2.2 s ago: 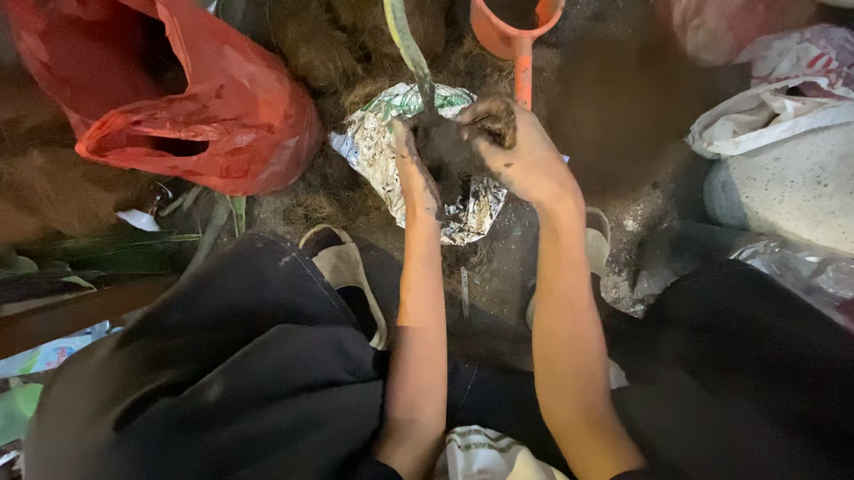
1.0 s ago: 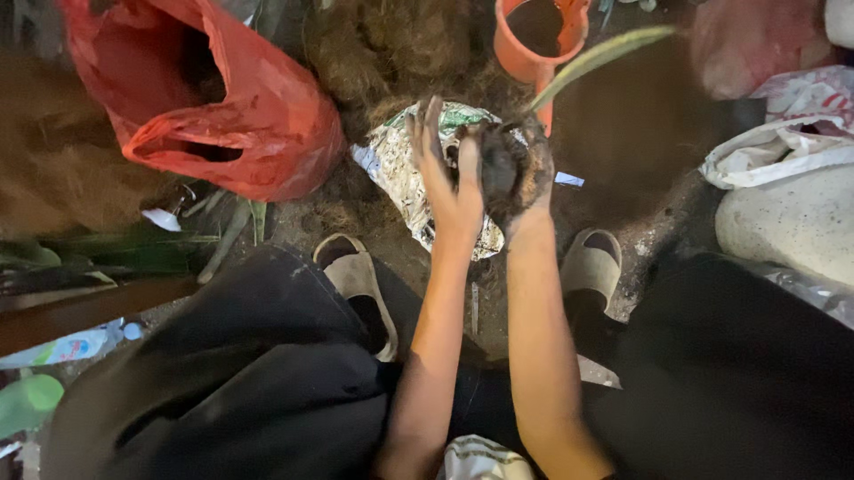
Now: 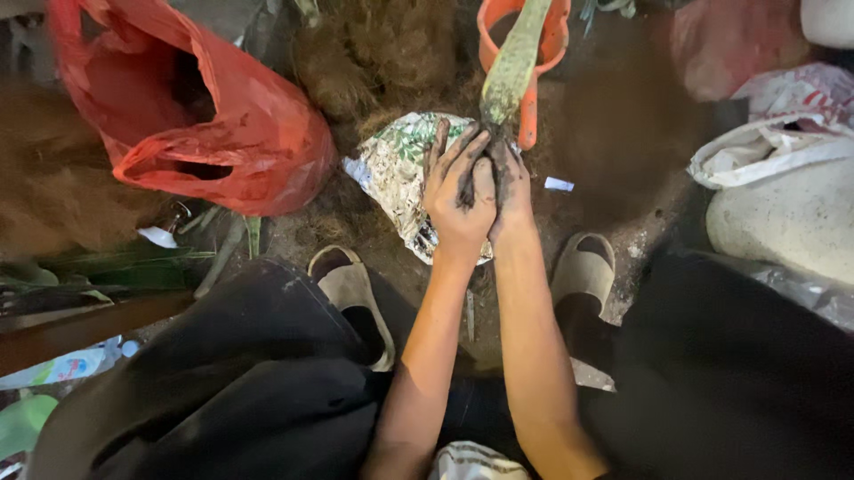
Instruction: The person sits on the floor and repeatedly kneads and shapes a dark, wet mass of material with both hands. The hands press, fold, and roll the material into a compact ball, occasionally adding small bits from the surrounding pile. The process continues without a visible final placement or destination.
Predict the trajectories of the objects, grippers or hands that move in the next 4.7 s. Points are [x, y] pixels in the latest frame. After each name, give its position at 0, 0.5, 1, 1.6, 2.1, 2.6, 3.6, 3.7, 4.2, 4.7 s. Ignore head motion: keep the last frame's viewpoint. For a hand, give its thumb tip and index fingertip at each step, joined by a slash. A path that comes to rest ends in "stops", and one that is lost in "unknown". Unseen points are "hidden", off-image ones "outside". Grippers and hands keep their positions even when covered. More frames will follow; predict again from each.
dark mud ball with snake plant leaf: [482, 173] [486, 174] [487, 174] [479, 174] [464, 166] [478, 185] [488, 168] [490, 181] [491, 170] [478, 166]
left hand: [480, 160]/[482, 138] [483, 162]/[480, 132] [468, 152]/[440, 118] [442, 147]/[440, 117] [460, 145]/[462, 134] [479, 167]/[478, 151] [491, 167]/[469, 131] [495, 169]/[495, 143] [479, 161]/[460, 124] [438, 143]/[439, 114]
right hand: [501, 142]/[481, 130] [505, 143]/[479, 134] [510, 141]/[494, 121] [500, 138]/[487, 129] [490, 145]/[469, 139] [500, 146]/[476, 140] [520, 134]/[490, 128] [515, 138]/[490, 131] [522, 133]/[495, 124] [514, 127]/[482, 121]

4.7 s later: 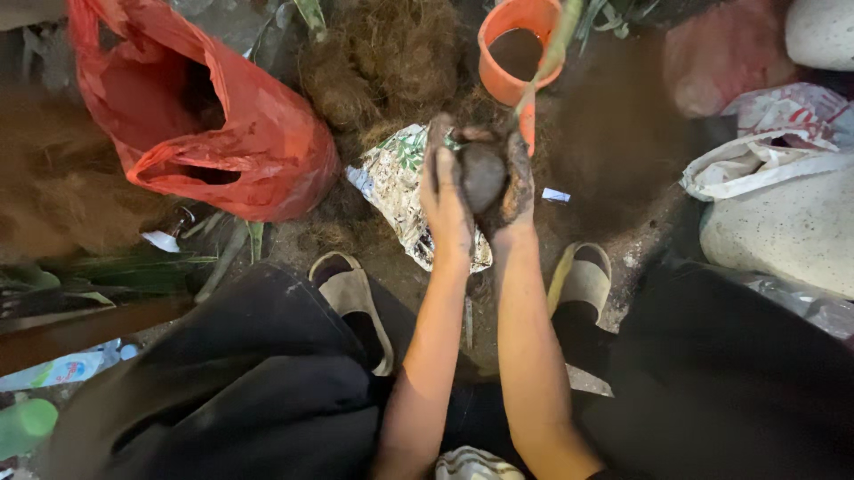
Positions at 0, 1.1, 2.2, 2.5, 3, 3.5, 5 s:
dark mud ball with snake plant leaf: [480, 175] [473, 182] [449, 186] [449, 181] [450, 189] [450, 190] [468, 158]
left hand: [443, 151]/[444, 124] [443, 158]/[435, 134] [430, 158]/[420, 155] [432, 155]/[429, 152] [433, 154]/[438, 150] [434, 159]/[433, 157] [432, 123]/[457, 116]
right hand: [516, 138]/[485, 132] [499, 148]/[477, 141] [459, 221]/[462, 198] [451, 233]/[456, 215] [472, 198]/[460, 193] [456, 229]/[457, 223] [545, 153]/[541, 154]

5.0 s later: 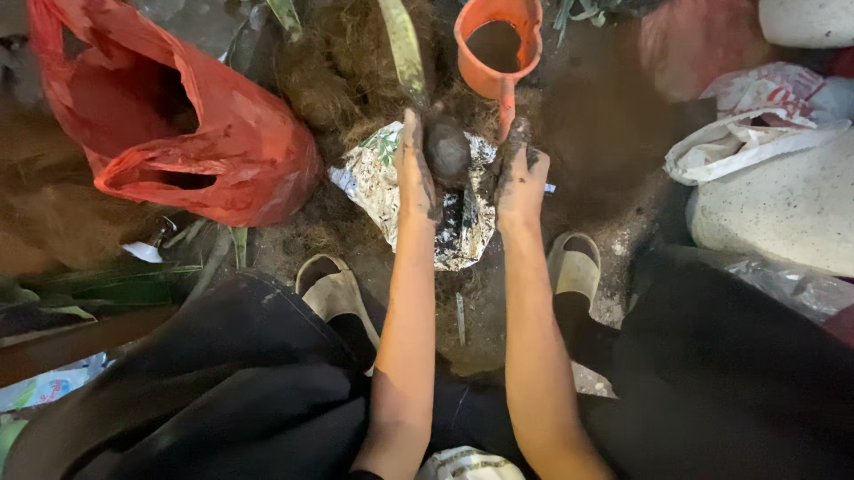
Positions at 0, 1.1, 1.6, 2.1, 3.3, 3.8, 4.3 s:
dark mud ball with snake plant leaf: [446, 151] [441, 174] [448, 169] [456, 174] [468, 183] stops
left hand: [407, 117]/[433, 109] [413, 158]/[415, 147] [416, 153]/[414, 144] [448, 169]/[441, 136] [476, 181]/[480, 157] [446, 170]/[435, 143] [430, 166]/[428, 153]
right hand: [523, 142]/[520, 145] [452, 160]/[449, 141] [481, 149]/[479, 139] [479, 138]/[458, 128] [486, 141]/[460, 126] [504, 132]/[467, 122] [492, 134]/[462, 129]

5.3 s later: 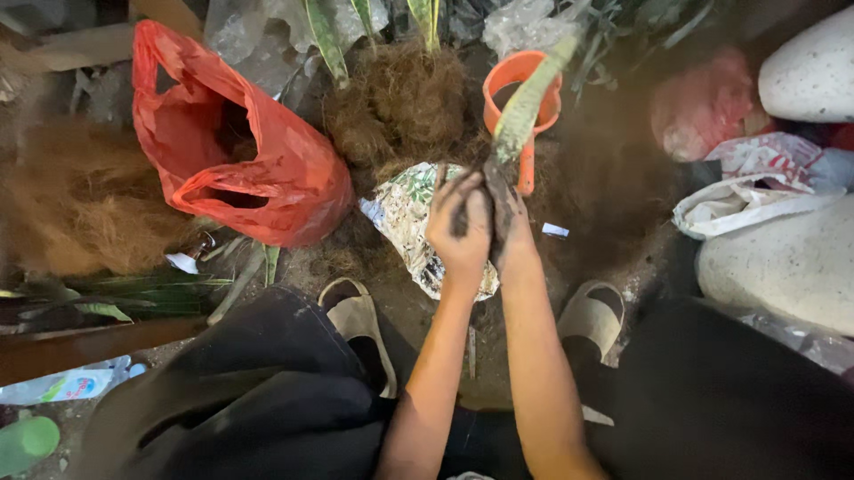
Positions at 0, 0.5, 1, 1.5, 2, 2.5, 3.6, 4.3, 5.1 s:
dark mud ball with snake plant leaf: [482, 212] [475, 203] [446, 197] [447, 197] [447, 208] [450, 209] [455, 208] [443, 205] [464, 208]
left hand: [476, 189]/[474, 173] [471, 182]/[469, 165] [413, 179]/[430, 168] [414, 182]/[431, 170] [416, 189]/[435, 178] [418, 189]/[436, 178] [424, 190]/[441, 176] [415, 195]/[413, 186] [469, 199]/[459, 180]
right hand: [499, 176]/[474, 173] [491, 174]/[470, 172] [485, 217]/[485, 194] [452, 259]/[456, 234] [447, 253]/[451, 237] [456, 241]/[455, 217] [480, 228]/[478, 209] [476, 221]/[468, 187] [494, 182]/[488, 174]

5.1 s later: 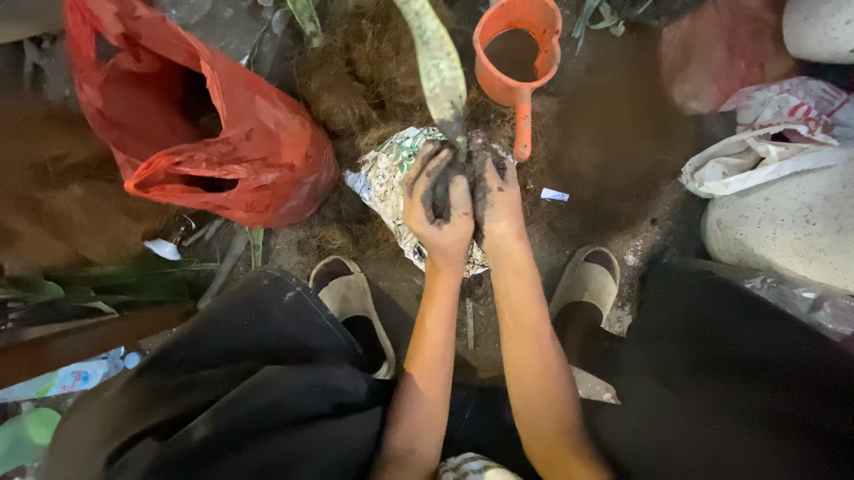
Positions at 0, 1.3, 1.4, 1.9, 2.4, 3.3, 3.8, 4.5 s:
dark mud ball with snake plant leaf: [455, 185] [490, 183] [491, 179] [482, 192] [499, 193] [482, 188] [488, 191] [494, 199]
left hand: [458, 178]/[446, 157] [496, 172]/[490, 150] [494, 165]/[488, 142] [486, 175]/[485, 155] [526, 196]/[498, 165] [480, 161]/[478, 153] [483, 175]/[486, 155] [475, 204]/[461, 167]
right hand: [487, 154]/[481, 145] [514, 151]/[493, 142] [515, 150]/[492, 140] [497, 155]/[479, 150] [522, 144]/[489, 141] [512, 147]/[482, 143] [504, 150]/[487, 143] [524, 171]/[495, 162]

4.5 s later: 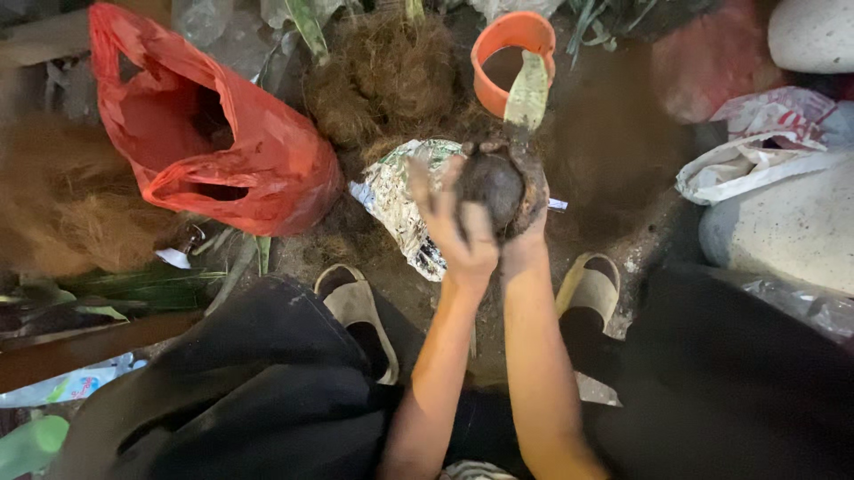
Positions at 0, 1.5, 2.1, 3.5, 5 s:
dark mud ball with snake plant leaf: [490, 189] [446, 185] [435, 181] [442, 187] [446, 180]
left hand: [470, 192]/[456, 156] [416, 153]/[419, 147] [398, 154]/[410, 146] [404, 163]/[421, 157] [420, 159]/[419, 152]
right hand: [519, 162]/[492, 154] [439, 236]/[446, 227] [459, 220]/[459, 202] [458, 227]/[467, 209] [480, 187]/[472, 146]

